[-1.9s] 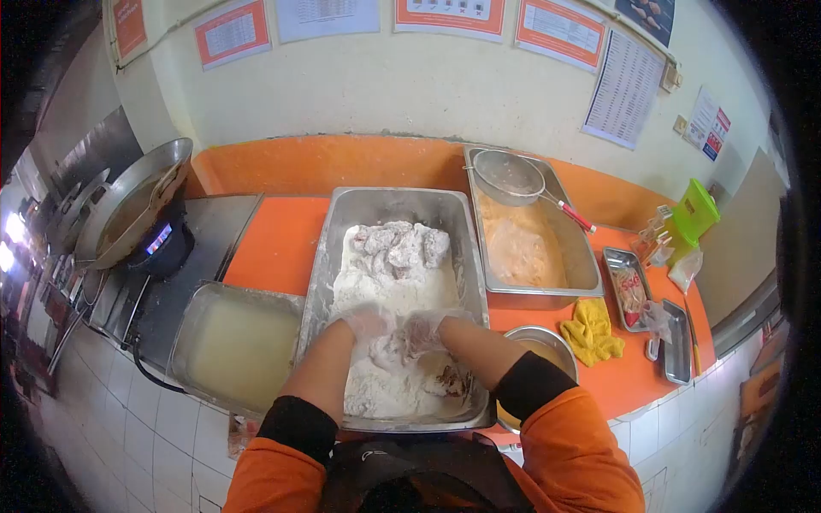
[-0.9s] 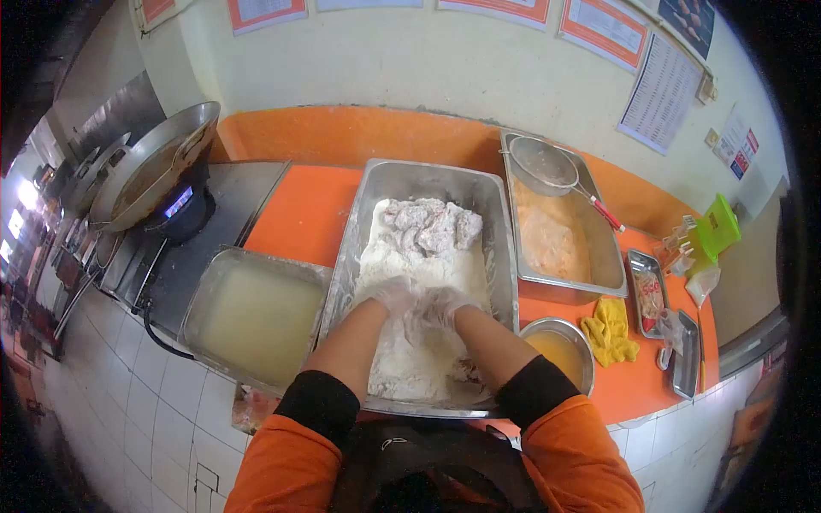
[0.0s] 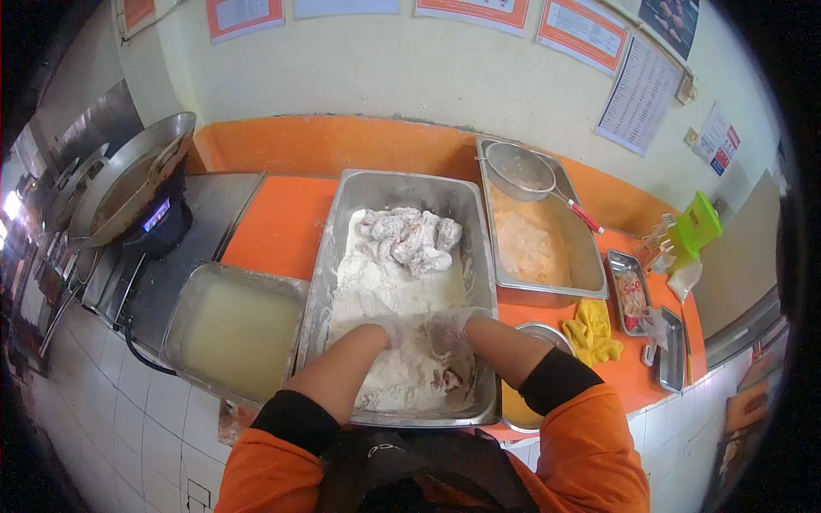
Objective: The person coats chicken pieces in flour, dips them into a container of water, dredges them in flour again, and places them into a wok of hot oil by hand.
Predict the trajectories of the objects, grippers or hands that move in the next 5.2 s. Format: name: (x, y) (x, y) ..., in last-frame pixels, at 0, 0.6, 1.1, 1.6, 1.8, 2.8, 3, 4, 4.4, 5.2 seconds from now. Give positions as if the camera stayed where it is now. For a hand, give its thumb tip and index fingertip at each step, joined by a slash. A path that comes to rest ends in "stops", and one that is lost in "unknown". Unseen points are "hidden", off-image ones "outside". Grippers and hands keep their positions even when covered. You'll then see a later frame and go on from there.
chicken piece: (449, 380) (410, 347) (423, 347) (417, 344) (417, 347) (415, 366) (407, 365) (394, 287) (405, 281) (437, 266)
left hand: (393, 342)/(390, 337) (407, 332)/(401, 325) (371, 297)/(367, 295) (371, 293)/(364, 293) (372, 295)/(366, 295) (370, 293)/(366, 295) (370, 295)/(365, 297) (376, 295)/(376, 286) (362, 285)/(359, 274) (385, 318)/(382, 310)
right hand: (432, 348)/(417, 342) (418, 371)/(409, 365) (423, 358)/(418, 355) (407, 350)/(409, 345) (418, 382)/(418, 377) (414, 331)/(413, 332) (402, 363)/(404, 362) (417, 299)/(415, 292) (416, 295)/(417, 288) (399, 326)/(394, 320)

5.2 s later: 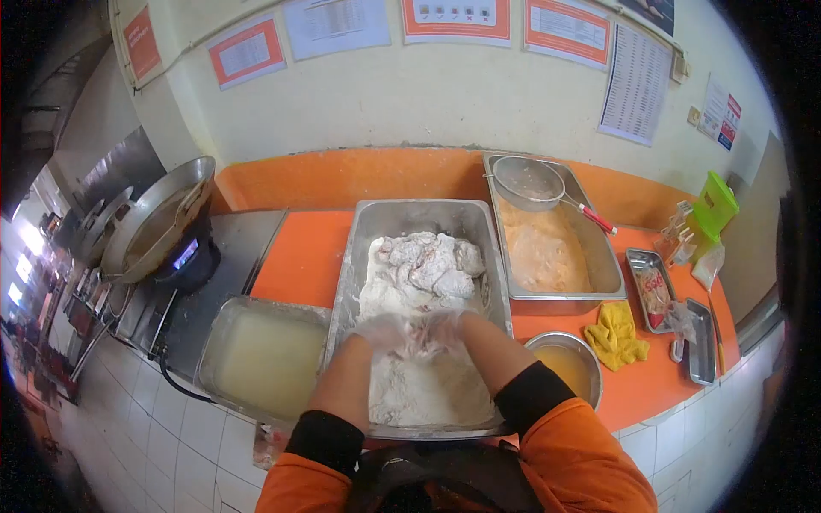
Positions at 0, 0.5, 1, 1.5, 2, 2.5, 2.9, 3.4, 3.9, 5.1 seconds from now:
left hand: (406, 338)/(403, 332) (410, 347)/(406, 344) (414, 348)/(411, 344) (417, 352)/(411, 347) (387, 340)/(389, 331) (410, 298)/(406, 297) (373, 285)/(374, 291) (440, 310)/(435, 309) (412, 322)/(406, 310) (402, 321)/(395, 316)
right hand: (418, 345)/(414, 340) (413, 349)/(415, 343) (423, 356)/(416, 344) (412, 353)/(419, 350) (394, 352)/(403, 345) (403, 341)/(403, 333) (432, 348)/(433, 346) (436, 341)/(438, 340) (470, 335)/(473, 333) (458, 337)/(459, 334)

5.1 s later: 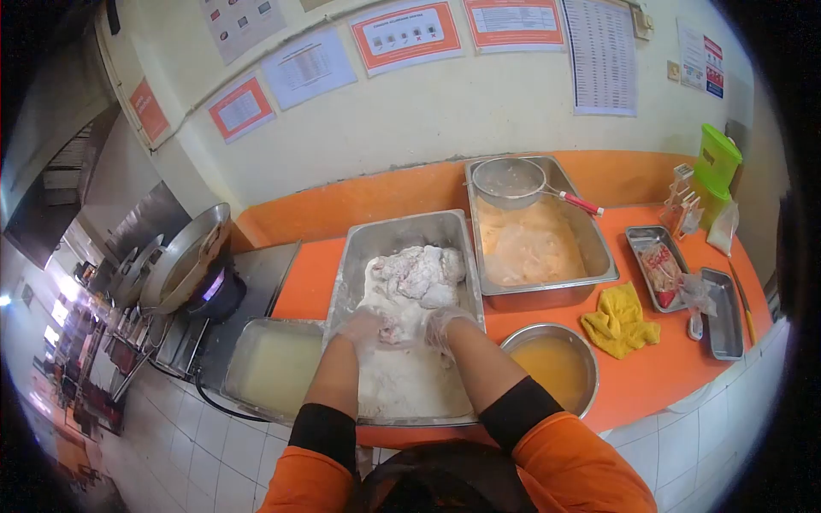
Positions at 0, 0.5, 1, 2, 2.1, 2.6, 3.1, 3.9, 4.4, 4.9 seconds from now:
elongated chicken piece: (391, 336) (400, 356) (356, 361) (278, 364) (293, 369) (294, 383) (260, 351) (389, 386) stops
broad chicken piece: hidden hidden hidden (286, 354) (288, 360) (295, 365) (280, 352) (432, 374) stops
left hand: (386, 325)/(382, 322) (393, 342)/(391, 342) (392, 349)/(388, 349) (260, 366)/(257, 364) (271, 379)/(270, 376) (261, 381)/(263, 383) (228, 347)/(228, 345) (398, 286)/(392, 285) (414, 280)/(410, 278) (349, 262)/(350, 264)
right hand: (433, 335)/(437, 333) (439, 338)/(441, 337) (435, 338)/(439, 334) (274, 352)/(284, 350) (277, 359)/(284, 358) (278, 360)/(285, 360) (256, 339)/(271, 344) (424, 299)/(429, 301) (434, 294)/(442, 295) (441, 293)/(446, 290)

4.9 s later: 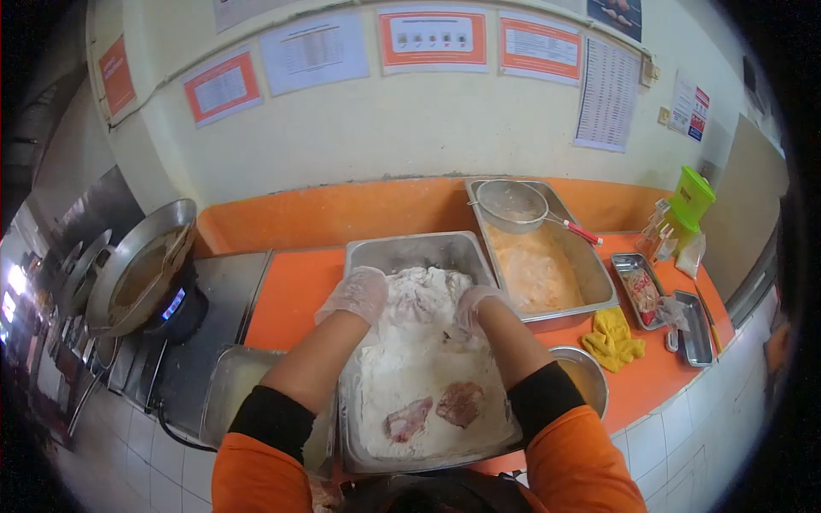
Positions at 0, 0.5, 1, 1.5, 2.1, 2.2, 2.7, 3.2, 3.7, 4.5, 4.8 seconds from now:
chicken piece: hidden (290, 384) (269, 431) (282, 409) (278, 416) (278, 416) (276, 421) (259, 410) (395, 395) (409, 389) (409, 389)
chicken piece: (459, 336) (461, 356) (469, 349) (342, 364) (307, 388) (304, 390) (284, 403) (286, 411) (441, 398) (446, 402) (446, 402)
left hand: (377, 289)/(373, 291) (269, 378)/(262, 381) (244, 429)/(238, 427) (251, 412)/(249, 415) (271, 425)/(270, 424) (271, 425)/(271, 424) (242, 415)/(240, 413) (224, 402)/(222, 401) (375, 400)/(364, 391) (406, 307)/(400, 306) (388, 292)/(382, 292)
right hand: (470, 322)/(471, 318) (462, 344)/(461, 335) (478, 338)/(478, 335) (327, 356)/(339, 349) (299, 410)/(302, 405) (300, 409)/(303, 405) (279, 389)/(280, 385) (281, 391)/(285, 386) (423, 382)/(429, 372) (416, 310)/(424, 308) (436, 300)/(440, 297)

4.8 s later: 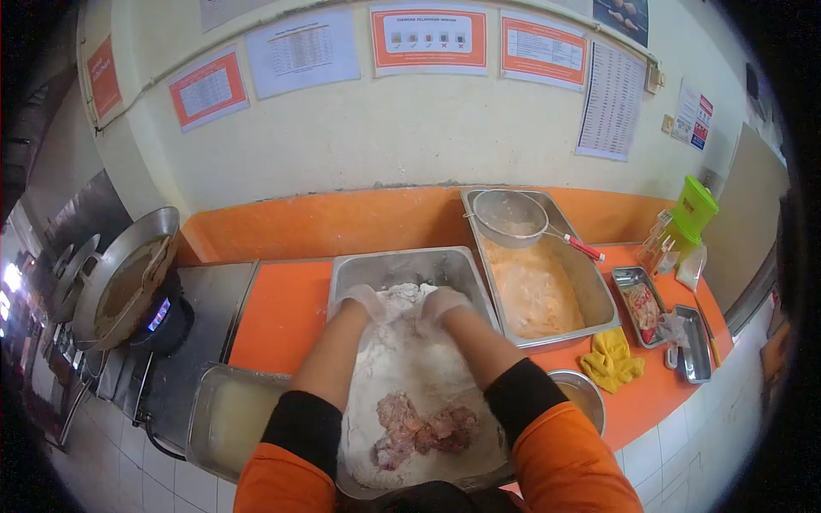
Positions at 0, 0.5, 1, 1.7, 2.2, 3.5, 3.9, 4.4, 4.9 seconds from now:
chicken drumstick: hidden (318, 353) (240, 439) (234, 438) (230, 436) (393, 416) (393, 416) (393, 416) hidden
chicken piece: hidden (382, 345) (263, 424) (279, 443) (267, 422) (437, 410) (437, 410) (437, 410) hidden
chicken piece: hidden hidden hidden hidden hidden hidden hidden (331, 348) (257, 429)
chicken piece: hidden hidden hidden hidden hidden hidden hidden (428, 330) (271, 423)
left hand: (376, 314)/(370, 313) (271, 367)/(267, 364) (218, 447)/(210, 444) (246, 462)/(239, 451) (194, 446)/(190, 437) (380, 318)/(383, 308) (382, 322)/(383, 314) (313, 333)/(306, 330) (228, 431)/(225, 430)
right hand: (428, 323)/(431, 319) (375, 344)/(395, 346) (258, 435)/(265, 430) (258, 450)/(270, 447) (246, 428)/(262, 425) (427, 305)/(438, 302) (432, 304)/(435, 300) (422, 336)/(425, 326) (262, 425)/(267, 417)

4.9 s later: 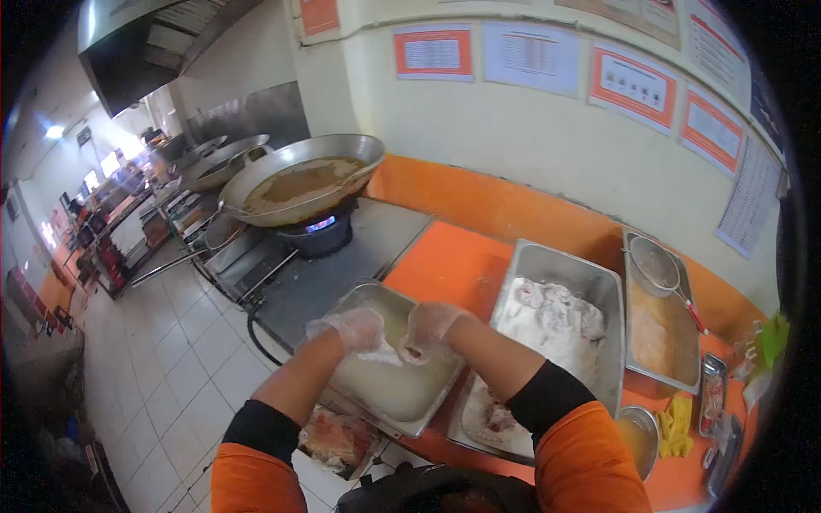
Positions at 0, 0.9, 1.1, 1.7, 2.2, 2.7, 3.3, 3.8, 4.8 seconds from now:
chicken piece: (378, 354) (369, 339) (418, 309) (504, 394) (504, 394) (504, 394) (504, 394) (504, 394) hidden
chicken piece: (414, 349) (417, 350) (456, 329) (534, 424) (534, 424) (534, 424) (534, 424) (534, 424) hidden
chicken piece: hidden hidden hidden hidden hidden hidden hidden (538, 313) (371, 361)
chicken piece: hidden hidden hidden hidden hidden hidden hidden (593, 335) (413, 359)
left hand: (375, 339)/(369, 338) (386, 344)/(366, 321) (428, 336)/(418, 301) (547, 323)/(538, 305) (536, 290)/(528, 292) (542, 293)/(533, 291) (543, 298)/(540, 294) (550, 308)/(547, 297) (375, 353)/(365, 345)
right hand: (426, 342)/(431, 338) (424, 346)/(427, 340) (481, 318)/(487, 318) (587, 341)/(587, 345) (598, 309)/(594, 311) (594, 323)/(594, 323) (591, 328)/(590, 325) (595, 327)/(597, 321) (424, 357)/(422, 350)

